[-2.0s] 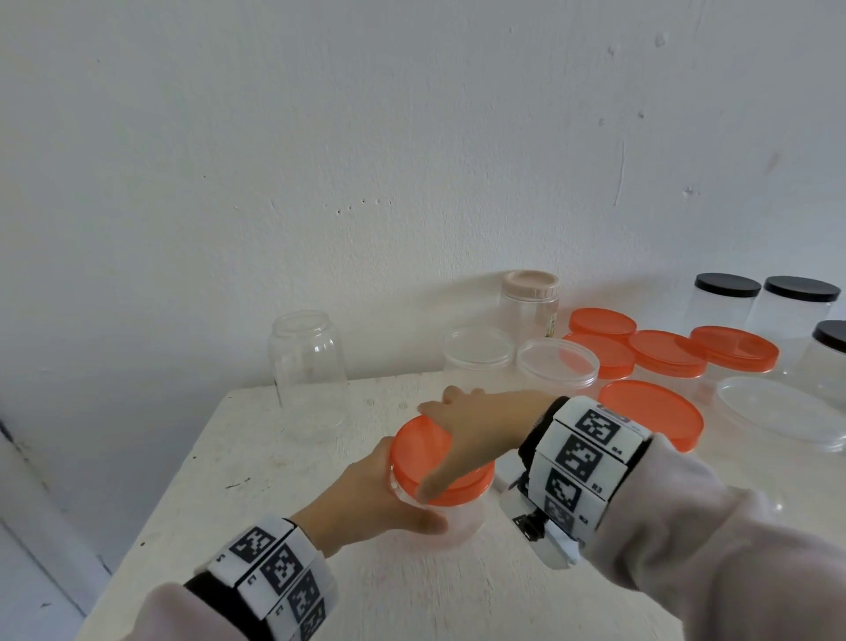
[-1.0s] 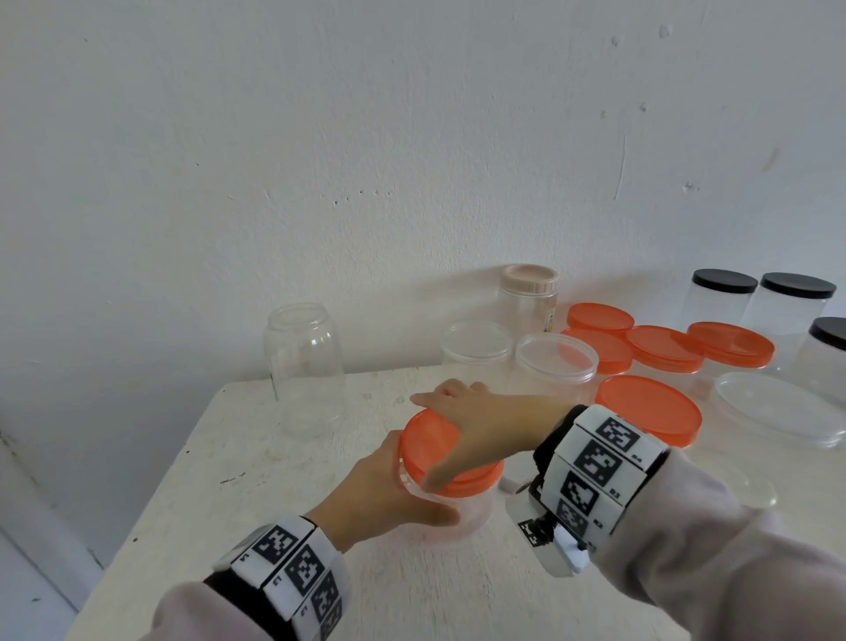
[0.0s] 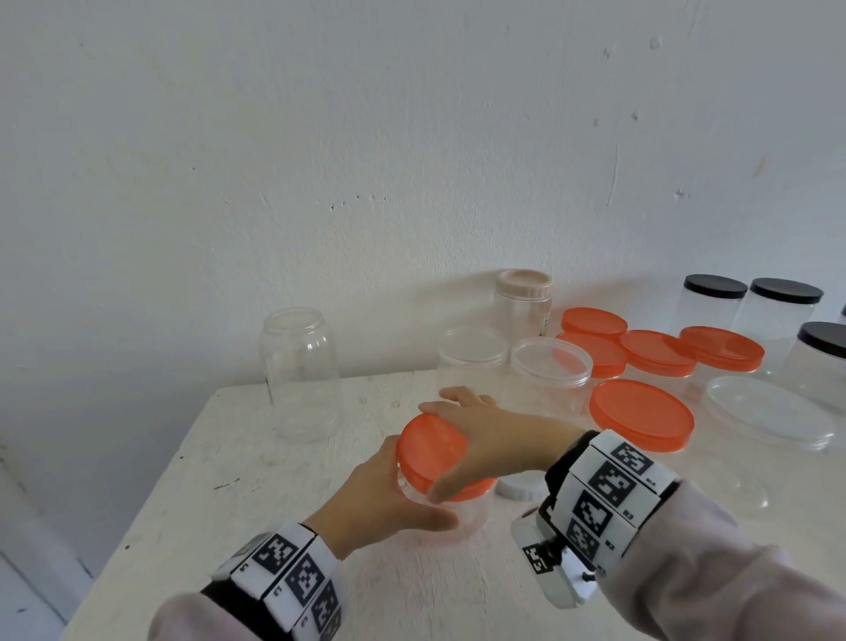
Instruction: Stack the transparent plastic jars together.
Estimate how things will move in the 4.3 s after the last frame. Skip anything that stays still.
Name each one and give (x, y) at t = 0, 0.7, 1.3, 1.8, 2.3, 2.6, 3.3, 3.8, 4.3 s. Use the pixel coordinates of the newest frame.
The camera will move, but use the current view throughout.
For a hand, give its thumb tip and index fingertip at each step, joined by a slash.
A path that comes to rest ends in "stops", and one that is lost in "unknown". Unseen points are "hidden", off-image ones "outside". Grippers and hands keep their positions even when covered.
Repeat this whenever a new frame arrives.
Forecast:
clear jar with orange lid: (446, 481) (446, 480) (445, 479) (445, 480) (446, 481) (446, 482) (446, 484) (452, 487) (431, 443)
tall clear plastic jar: (301, 374) (301, 374) (301, 374) (301, 374) (301, 374) (301, 374) (301, 374) (301, 374) (317, 365)
left hand: (459, 517)/(421, 433) (461, 518)/(421, 429) (459, 517)/(424, 431) (461, 517)/(425, 430) (461, 519)/(425, 431) (460, 518)/(423, 431) (462, 519)/(423, 434) (460, 520)/(428, 433) (346, 349)/(346, 306)
right hand: (422, 497)/(414, 403) (416, 492)/(404, 411) (413, 491)/(424, 410) (423, 496)/(419, 409) (429, 498)/(410, 418) (441, 504)/(406, 415) (421, 499)/(413, 415) (422, 498)/(417, 416) (407, 460)/(406, 387)

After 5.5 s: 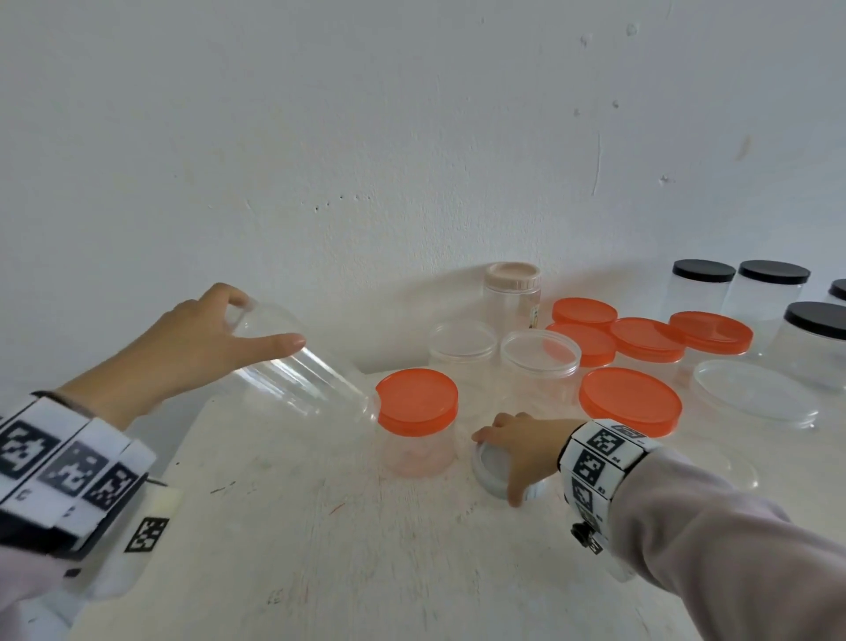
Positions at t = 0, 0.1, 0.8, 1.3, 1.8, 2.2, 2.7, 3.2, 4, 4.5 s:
tall clear plastic jar: (301, 369) (311, 390) (419, 436) (475, 455) (513, 454) (515, 469) (504, 476) stops
pale blue lid: (505, 473) (509, 479) (566, 440) (581, 393) (551, 388) (528, 398) (512, 407) stops
left hand: (302, 339)/(255, 306) (305, 347)/(262, 329) (377, 442)/(359, 433) (464, 512)/(442, 469) (512, 544)/(472, 454) (533, 524)/(489, 407) (533, 498)/(488, 383) (527, 498)/(493, 388) (531, 496)/(484, 383) (530, 494)/(485, 386)
right hand: (514, 504)/(475, 436) (514, 510)/(477, 440) (543, 465)/(524, 391) (565, 407)/(545, 350) (532, 402)/(486, 333) (507, 423)/(458, 351) (507, 439)/(443, 368) (468, 441)/(461, 375) (496, 453)/(446, 385) (496, 449)/(447, 387)

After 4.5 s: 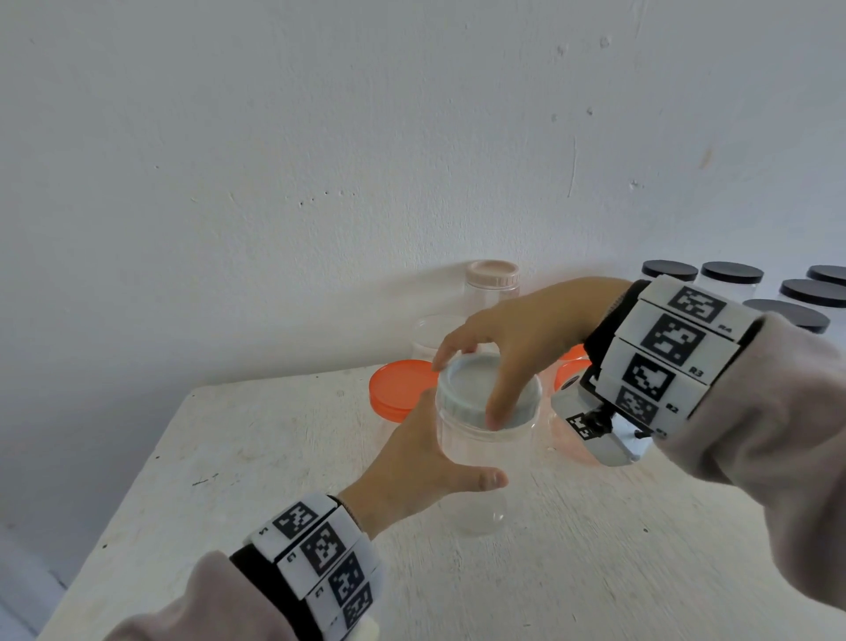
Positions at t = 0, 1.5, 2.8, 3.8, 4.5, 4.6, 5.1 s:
tall clear plastic jar: (482, 453) (483, 454) (484, 454) (495, 446) (468, 286) (437, 268) (317, 265)
pale blue lid: (489, 390) (488, 392) (489, 391) (496, 391) (428, 249) (393, 227) (289, 229)
left hand: (508, 474)/(466, 374) (508, 475)/(468, 377) (512, 475)/(473, 381) (524, 447)/(479, 358) (467, 293)/(411, 247) (432, 263)/(383, 228) (322, 247)/(277, 229)
right hand: (476, 430)/(430, 374) (469, 430)/(423, 369) (463, 426)/(431, 368) (465, 333)/(446, 301) (475, 275)/(490, 254) (472, 272)/(492, 254) (469, 287)/(483, 253)

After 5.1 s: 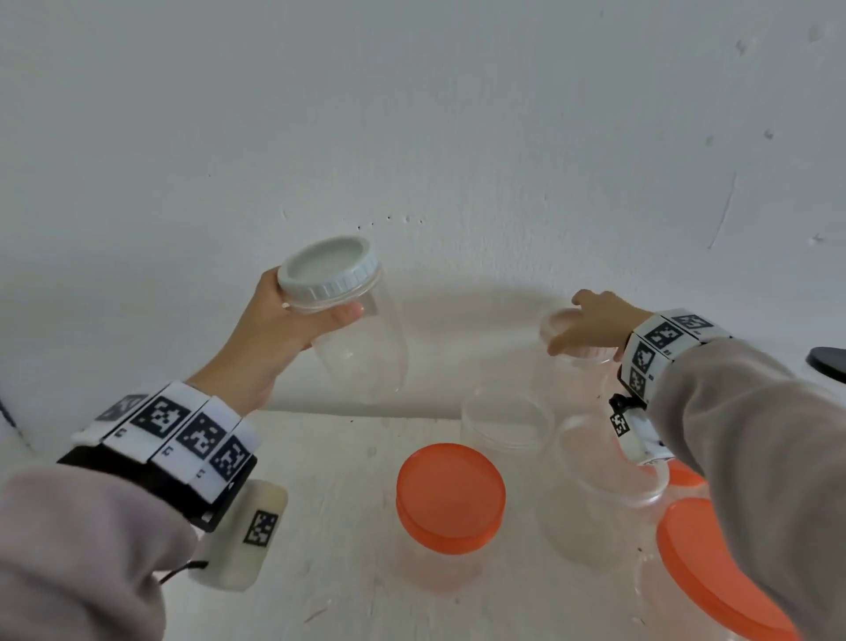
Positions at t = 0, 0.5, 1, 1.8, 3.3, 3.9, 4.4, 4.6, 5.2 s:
tall clear plastic jar: (349, 328) (332, 358) (311, 367) (310, 375) (296, 363) stops
pale blue lid: (328, 270) (328, 316) (303, 322) stops
tall clear jar with pink lid: (576, 366) (500, 357) (405, 364) (376, 376) (368, 354) stops
clear jar with clear lid: (506, 437) (506, 437) (506, 437) (506, 437) (502, 442) (473, 413) (450, 391) stops
clear jar with clear lid: (604, 489) (604, 489) (604, 489) hidden (598, 488) (572, 434) (534, 402) (525, 403) (522, 396)
left hand: (359, 305)/(318, 264) (347, 353)/(318, 305) (320, 352)/(296, 313) (318, 354)/(286, 321) (511, 455)/(495, 382) (494, 427)/(479, 360) (477, 383)/(452, 340) (480, 385)/(447, 342) (478, 384)/(444, 350)
right hand: (549, 353)/(574, 307) (487, 357)/(470, 299) (407, 354)/(381, 305) (355, 352)/(342, 311) (583, 501)/(572, 411) (555, 443)/(549, 382) (510, 400)/(524, 362) (501, 397)/(517, 361) (505, 393)/(516, 351)

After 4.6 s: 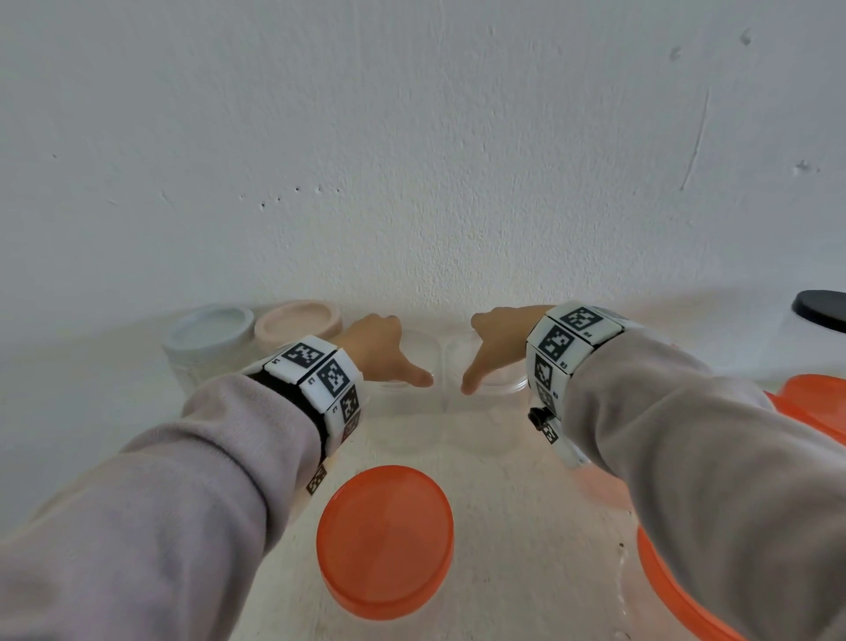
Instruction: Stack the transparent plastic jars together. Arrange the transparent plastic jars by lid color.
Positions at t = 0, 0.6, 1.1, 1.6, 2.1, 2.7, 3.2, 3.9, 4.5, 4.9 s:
clear jar with orange lid: (385, 555) (385, 555) (385, 555) (385, 555) (407, 559) (617, 384) (663, 381) stops
wide clear jar with clear lid: hidden hidden hidden hidden outside outside outside outside (593, 517) (602, 522)
clear jar with orange lid: (681, 599) (681, 599) (681, 599) (681, 599) (681, 599) (681, 599) (681, 599) (696, 586) outside outside
left hand: (432, 377)/(395, 330) (430, 376)/(393, 339) (436, 375)/(412, 328) (430, 547)/(439, 433) (462, 624)/(445, 466) (674, 411)/(608, 302) (747, 387)/(660, 297) outside/(675, 471) outside/(491, 532) outside/(561, 538)
right hand: (457, 389)/(475, 343) (462, 383)/(474, 331) (450, 378)/(453, 318) (580, 417)/(567, 335) (721, 612)/(708, 451) outside/(809, 488) outside outside (563, 546)/(539, 410) (597, 529)/(561, 416)

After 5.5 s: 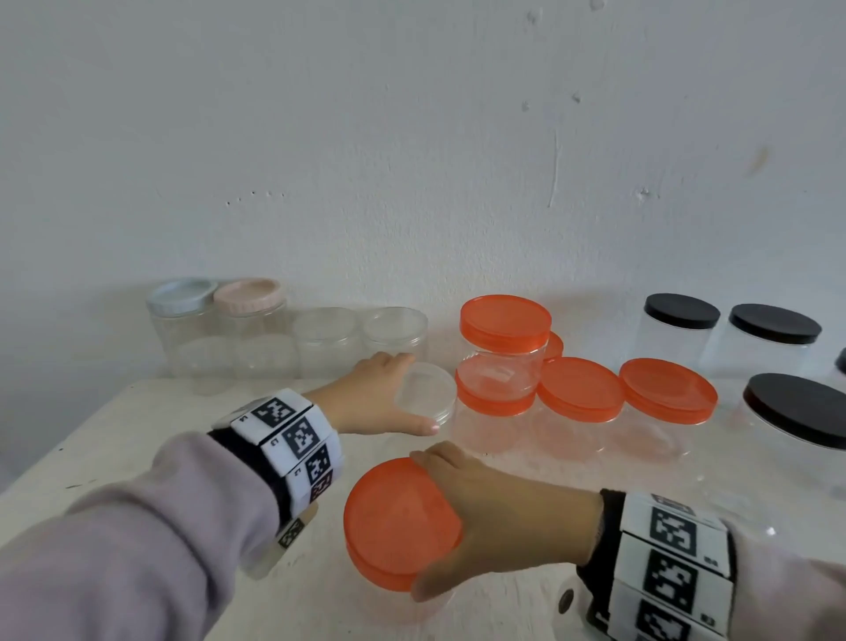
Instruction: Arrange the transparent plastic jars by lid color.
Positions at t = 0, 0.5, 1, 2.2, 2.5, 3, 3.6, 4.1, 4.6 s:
clear jar with orange lid: (502, 348) (502, 348) (502, 348) (502, 348) (502, 348) (490, 341) (469, 325) (470, 317) (469, 311)
wide clear jar with clear lid: (415, 412) (380, 298) (360, 279) (353, 281) stops
clear jar with orange lid: (403, 542) (454, 484) (455, 463) (599, 341) (574, 312) (536, 306) (533, 307) (540, 308) (540, 308)
clear jar with orange lid: (494, 407) (494, 407) (494, 407) (494, 407) (493, 409) (484, 404) (465, 384) (466, 371) (466, 361)
left hand: (439, 428)/(416, 352) (398, 299)/(366, 232) (384, 263)/(344, 223) (463, 359)/(429, 279) (513, 427)/(482, 341) (500, 410)/(477, 354) (489, 376)/(427, 334) (484, 362)/(425, 333) (491, 353)/(428, 344)
right hand: (408, 593)/(403, 445) (445, 512)/(461, 408) (439, 480)/(476, 391) (582, 337)/(639, 308) (549, 305)/(605, 287) (516, 296)/(566, 280) (523, 318)/(564, 293) (539, 332)/(551, 317) (542, 334)/(552, 322)

